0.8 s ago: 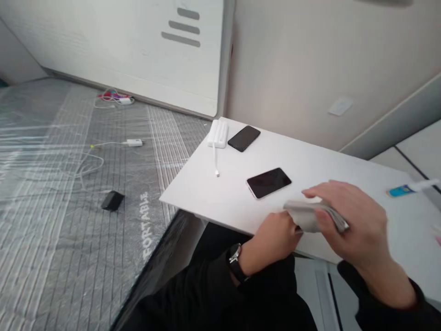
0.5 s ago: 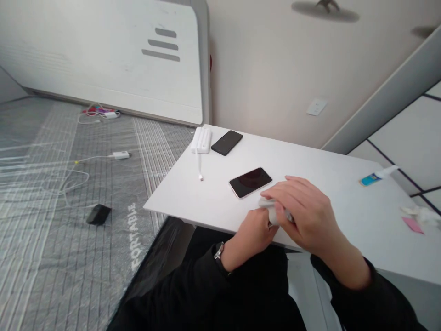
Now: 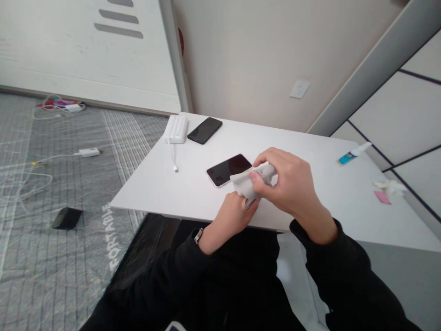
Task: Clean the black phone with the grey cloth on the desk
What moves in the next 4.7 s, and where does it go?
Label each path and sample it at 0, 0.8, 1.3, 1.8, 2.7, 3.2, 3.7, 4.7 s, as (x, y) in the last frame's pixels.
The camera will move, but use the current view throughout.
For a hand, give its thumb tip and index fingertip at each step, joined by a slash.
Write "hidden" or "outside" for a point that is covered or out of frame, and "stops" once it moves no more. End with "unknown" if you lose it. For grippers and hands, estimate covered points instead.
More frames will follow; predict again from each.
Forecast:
grey cloth: (251, 181) (268, 174) (274, 182) (257, 191) (269, 191) (247, 198) (264, 188) (263, 186)
black phone with silver edges: (260, 188) (268, 186) (265, 192) (262, 194) (270, 191) (273, 188) (268, 190) (265, 189)
left hand: (257, 198)/(259, 193) (261, 197)/(263, 197) (259, 202)/(264, 195) (257, 201)/(257, 204) (257, 203)/(260, 200) (255, 204)/(261, 193) (256, 204)/(258, 203) (256, 203)/(255, 200)
right hand: (249, 174)/(251, 173) (283, 159)/(272, 169) (287, 167)/(277, 171) (261, 183)/(255, 183) (271, 177)/(260, 171) (260, 186)/(246, 180) (263, 181)/(252, 177) (263, 177)/(254, 178)

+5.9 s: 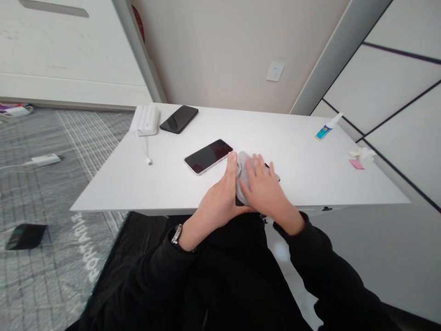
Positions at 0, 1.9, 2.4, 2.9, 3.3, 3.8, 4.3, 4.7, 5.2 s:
grey cloth: (247, 175) (252, 185) (252, 185) (252, 185) (245, 177) (248, 172) (249, 173) (253, 174) (241, 181)
black phone with silver edges: (258, 184) (257, 180) (257, 180) (257, 180) (252, 181) (246, 186) (247, 182) (246, 184) (250, 180)
left hand: (249, 204)/(234, 153) (254, 209)/(246, 164) (253, 208)/(246, 165) (253, 205)/(242, 162) (244, 204)/(229, 163) (243, 203)/(226, 161) (238, 201)/(225, 163) stops
right hand: (243, 179)/(249, 158) outside unknown

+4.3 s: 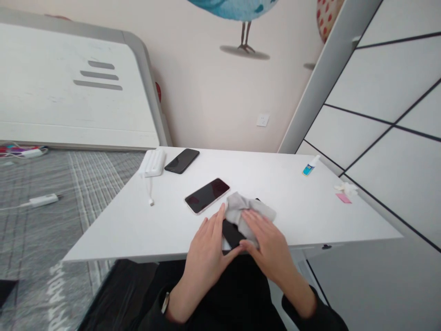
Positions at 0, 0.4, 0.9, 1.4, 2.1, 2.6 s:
grey cloth: (247, 213) (250, 214) (240, 221) (254, 206) (258, 213) (240, 221)
right hand: (233, 250)/(237, 220) (230, 251)/(235, 217) (227, 267)/(227, 223) (234, 243)/(240, 210) (234, 249)/(240, 214) (232, 265)/(231, 223)

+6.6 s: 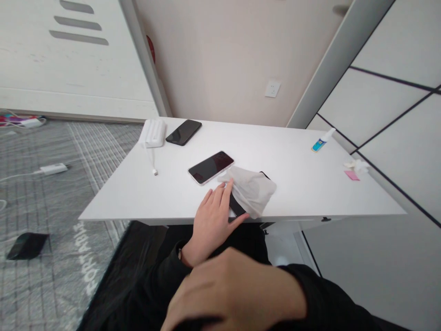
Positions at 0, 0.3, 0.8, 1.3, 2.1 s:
grey cloth: (252, 189) (255, 186) (247, 194) (244, 193) (242, 194)
right hand: (191, 321)/(181, 300) (240, 204)/(237, 186) (249, 205)/(242, 185) (234, 226)/(237, 189) (226, 238)/(228, 193)

